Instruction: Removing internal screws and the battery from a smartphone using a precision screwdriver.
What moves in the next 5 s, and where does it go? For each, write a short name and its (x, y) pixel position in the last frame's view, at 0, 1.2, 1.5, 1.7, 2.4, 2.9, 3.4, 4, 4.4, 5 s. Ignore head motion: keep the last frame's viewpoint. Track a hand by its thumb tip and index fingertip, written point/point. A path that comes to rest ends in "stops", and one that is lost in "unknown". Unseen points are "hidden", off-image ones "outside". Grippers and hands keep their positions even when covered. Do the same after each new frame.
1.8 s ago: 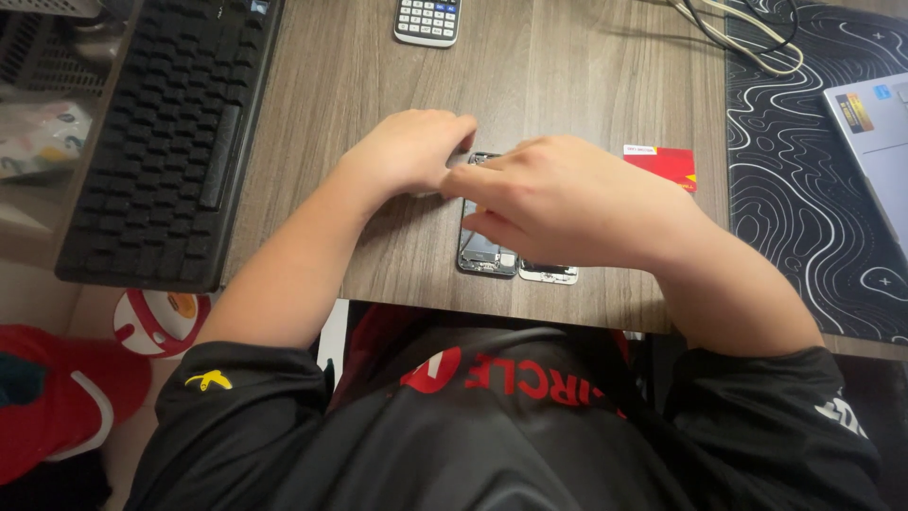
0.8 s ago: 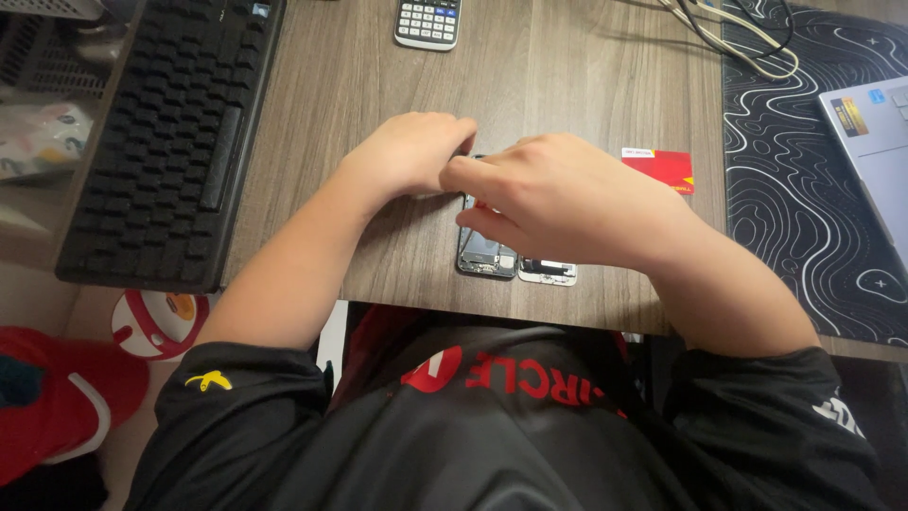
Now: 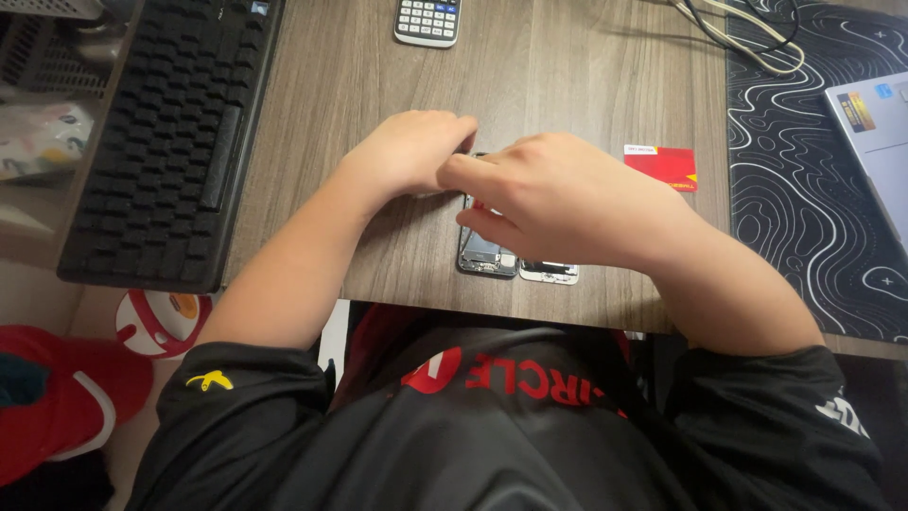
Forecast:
yellow-handled precision screwdriver: (480, 209) hidden hidden hidden (546, 172) (585, 108) (583, 109) (634, 161) (697, 222) (660, 255)
opened black smartphone body: (487, 244) (487, 244) (487, 244) (487, 244) (487, 244) (487, 244) (487, 244) (488, 255) (500, 252) (533, 241)
white smartphone screen assembly: (549, 270) (549, 270) (549, 270) (549, 270) (549, 270) (549, 270) (549, 270) (555, 226) (556, 226) (571, 220)
left hand: (463, 175)/(455, 162) (450, 171)/(453, 164) (447, 171)/(452, 163) (455, 172)/(456, 160) (474, 184)/(461, 156) (472, 184)/(459, 156) (478, 182)/(478, 149) (534, 235)/(544, 229) (529, 225)/(539, 224) (532, 222)/(538, 223)
right hand: (473, 211)/(472, 194) (465, 209)/(453, 196) (461, 213)/(455, 200) (470, 211)/(455, 195) (535, 148)/(525, 126) (590, 71)/(580, 66) (587, 74)/(575, 72) (657, 126)/(645, 127) (774, 198)/(747, 195) (702, 212)/(690, 238)

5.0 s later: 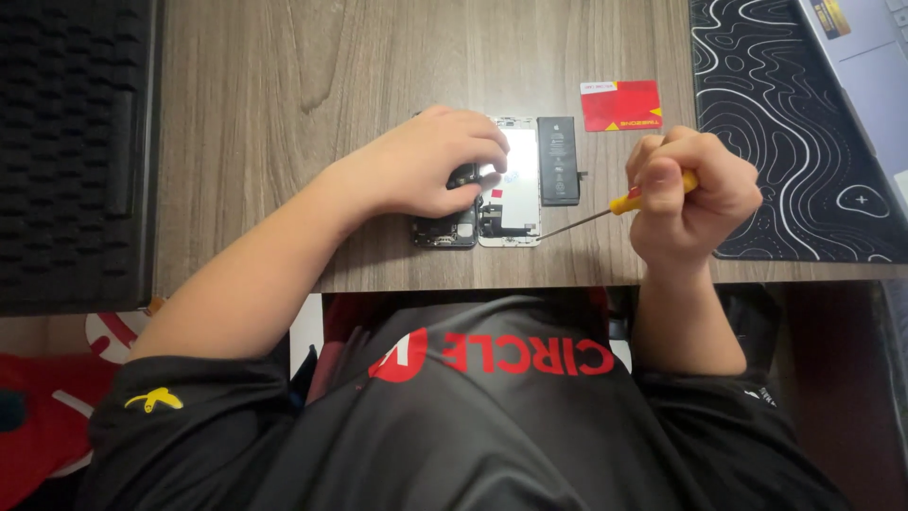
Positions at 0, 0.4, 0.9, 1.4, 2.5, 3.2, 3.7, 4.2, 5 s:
yellow-handled precision screwdriver: (620, 206) (613, 205) (581, 216) (557, 233) (569, 242) (554, 253) (557, 253) (561, 255) (561, 213)
opened black smartphone body: (445, 221) (444, 220) (439, 223) (437, 229) (446, 271) (446, 274) (439, 270) (442, 266) (447, 267)
white smartphone screen assembly: (512, 182) (511, 181) (507, 180) (511, 190) (527, 231) (522, 237) (514, 236) (514, 230) (524, 229)
left hand: (484, 183)/(491, 184) (483, 184)/(489, 185) (483, 185)/(491, 185) (479, 183)/(496, 177) (483, 196)/(497, 192) (479, 197)/(491, 198) (477, 202)/(504, 168) (480, 202)/(504, 168) (486, 215)/(499, 190)
right hand: (662, 153)/(652, 183) (653, 156)/(641, 183) (582, 186)/(596, 203) (588, 221)/(601, 229) (580, 217)/(610, 227) (549, 243)/(573, 227) (562, 235)/(590, 235) (560, 250)/(594, 247) (555, 178)/(583, 174)

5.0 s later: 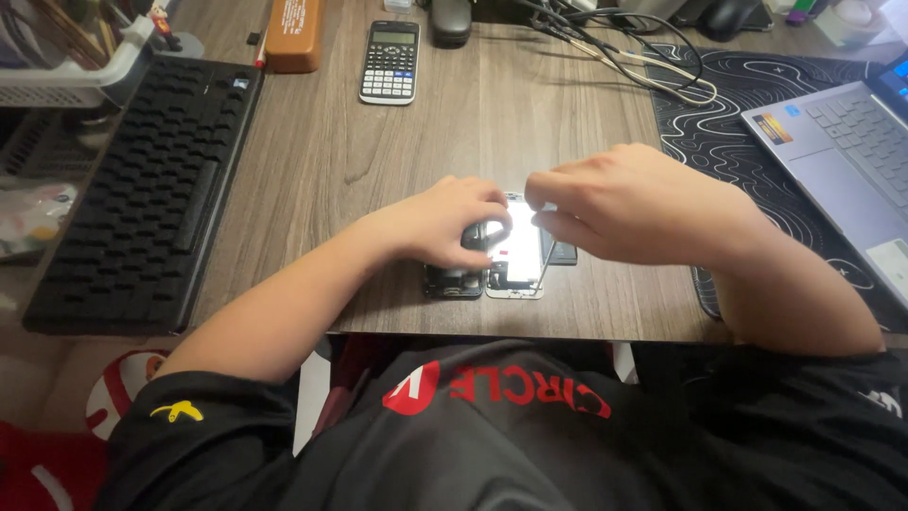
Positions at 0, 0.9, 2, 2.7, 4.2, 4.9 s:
yellow-handled precision screwdriver: (552, 247) (547, 214) (522, 153) stops
opened black smartphone body: (454, 275) (426, 184) (403, 148) (405, 147) (406, 150) (413, 148)
white smartphone screen assembly: (518, 247) (512, 220) (483, 171) stops
left hand: (490, 262)/(502, 244) (496, 277)/(497, 222) (475, 220)/(476, 170) (478, 217)/(478, 167) (477, 221)/(477, 171) (473, 222)/(478, 162)
right hand: (545, 217)/(568, 215) (548, 195)/(530, 187) (519, 129)/(510, 116) (537, 130)/(518, 124) (535, 128)/(517, 118) (531, 122)/(529, 134)

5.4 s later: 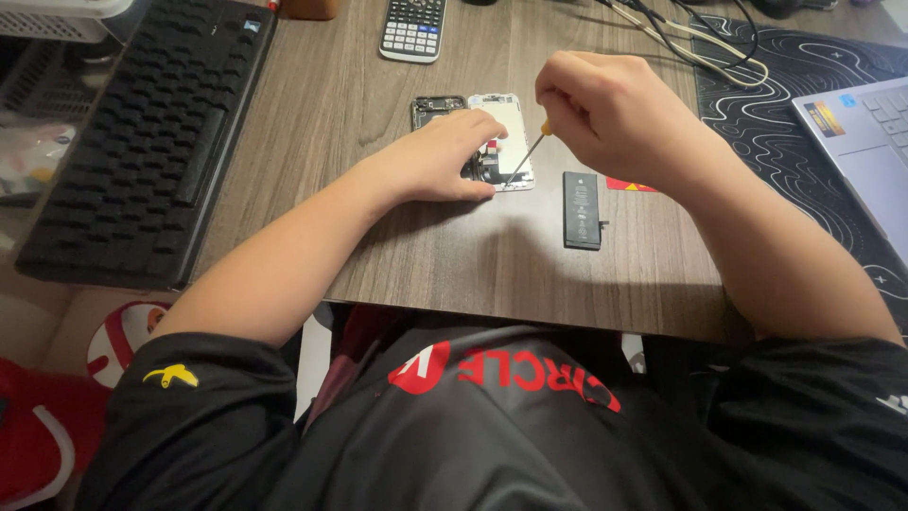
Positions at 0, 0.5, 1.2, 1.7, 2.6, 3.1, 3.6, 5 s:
left hand: (492, 194)/(504, 138) (492, 194)/(502, 143) (492, 194)/(501, 147) (492, 194)/(501, 149) (492, 194)/(498, 153) stops
right hand: (560, 95)/(558, 107) (564, 90)/(560, 105) (540, 111)/(538, 112) (567, 105)/(550, 101) (562, 112)/(525, 110) (555, 109)/(517, 103) (561, 110)/(523, 112) (565, 111)/(536, 110)

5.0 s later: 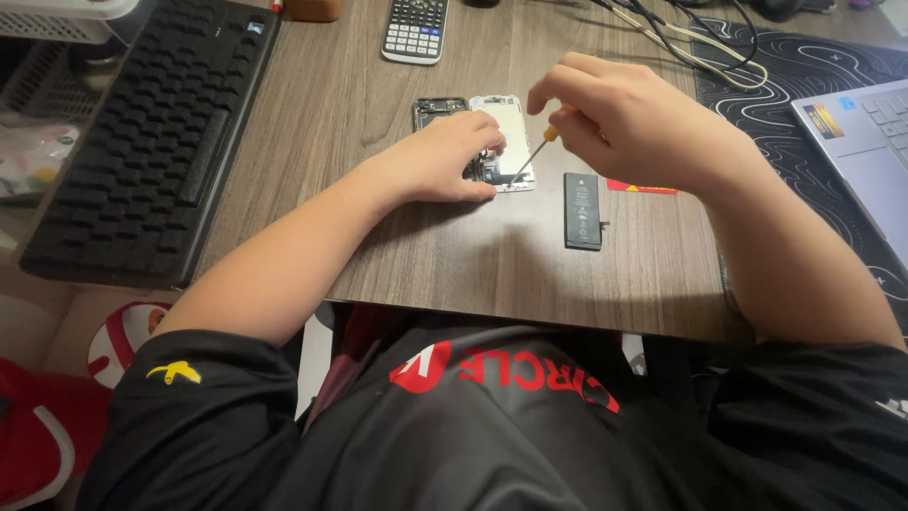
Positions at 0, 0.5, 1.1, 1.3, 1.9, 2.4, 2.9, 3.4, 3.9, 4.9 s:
opened black smartphone body: (436, 114) (434, 113) (453, 153) (453, 153) (445, 149) (453, 150) (437, 111) stops
left hand: (494, 194)/(498, 157) (493, 196)/(497, 158) (487, 191)/(499, 126) (450, 133)/(454, 89) (438, 146)/(439, 107) (470, 182)/(477, 123) (487, 192)/(494, 153) stops
right hand: (566, 112)/(537, 111) (560, 107)/(545, 105) (559, 102)/(549, 101) (557, 105)/(552, 101) (566, 107)/(548, 106) (554, 112)/(547, 101) (571, 105)/(534, 95) (564, 115)/(529, 94) (553, 127)/(534, 113) (569, 91)/(575, 99)

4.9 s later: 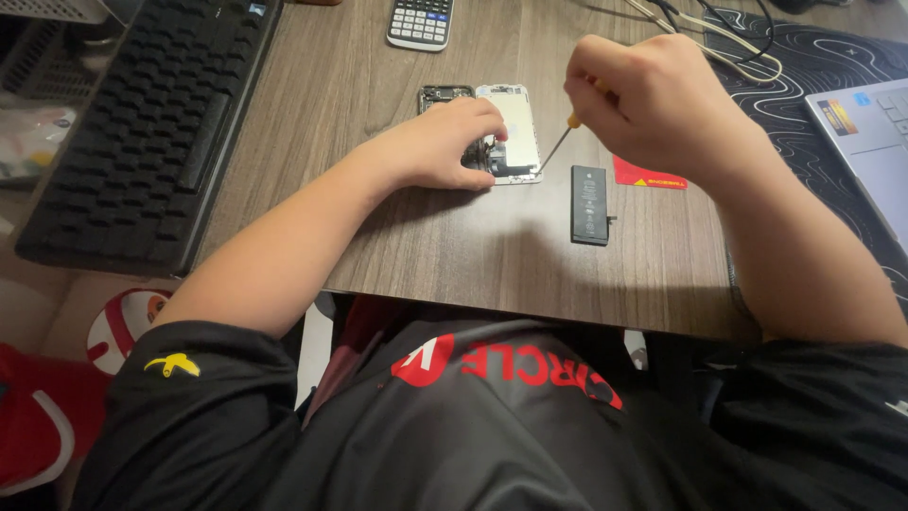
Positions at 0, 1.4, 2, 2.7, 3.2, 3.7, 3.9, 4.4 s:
yellow-handled precision screwdriver: (573, 122) (575, 125) (573, 124) (573, 124) (572, 121) (526, 113) stops
opened black smartphone body: (443, 99) (442, 100) (442, 100) (443, 101) (449, 137) stops
left hand: (491, 185)/(502, 146) (492, 184)/(501, 146) (491, 185)/(502, 146) (490, 186)/(501, 143) (465, 152)/(469, 107) (457, 152)/(457, 98) (458, 159)/(457, 107) (460, 161)/(460, 111)
right hand: (582, 80)/(588, 89) (586, 90)/(589, 105) (576, 94)/(565, 88) (585, 101)/(554, 68) (584, 95)/(564, 84) (545, 92)/(541, 94) stops

